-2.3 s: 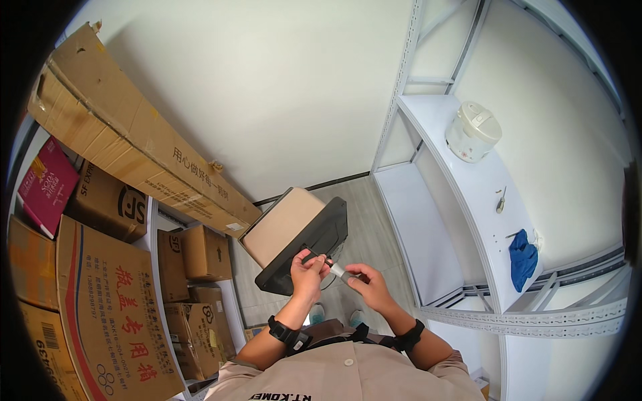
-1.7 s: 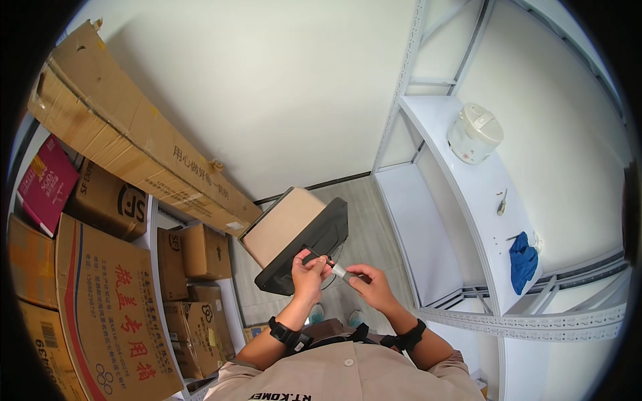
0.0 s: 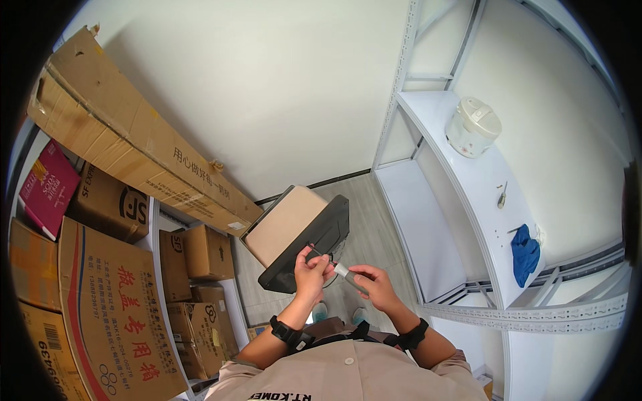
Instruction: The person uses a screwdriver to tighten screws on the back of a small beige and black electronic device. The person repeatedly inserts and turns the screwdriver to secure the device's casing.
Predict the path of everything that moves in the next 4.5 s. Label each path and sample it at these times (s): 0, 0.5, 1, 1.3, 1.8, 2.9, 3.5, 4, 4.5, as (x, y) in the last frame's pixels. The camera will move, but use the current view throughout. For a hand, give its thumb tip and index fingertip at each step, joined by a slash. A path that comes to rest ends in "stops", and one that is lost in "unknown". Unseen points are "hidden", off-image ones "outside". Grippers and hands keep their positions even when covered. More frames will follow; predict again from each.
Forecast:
right hand: (356, 277)/(350, 271) (350, 280)/(348, 268) (341, 287)/(338, 273) (338, 291)/(336, 273) (347, 284)/(339, 272) (368, 267)/(354, 267) (351, 285)/(347, 270) (348, 291)/(345, 276) (349, 293)/(345, 276)

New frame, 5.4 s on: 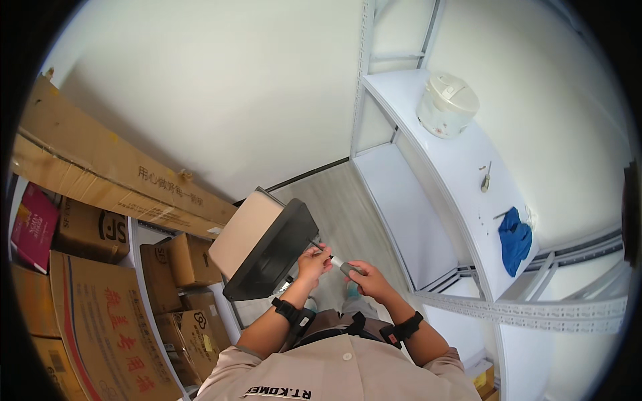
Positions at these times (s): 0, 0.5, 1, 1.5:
gray and silver screwdriver: (340, 264) (342, 246) stops
left hand: (329, 249)/(326, 247) (330, 233)/(319, 229) (325, 232)/(316, 229) (326, 231)/(323, 235)
right hand: (350, 273)/(347, 265) (355, 249)/(349, 246) (351, 247)/(343, 247) (346, 258)/(345, 243)

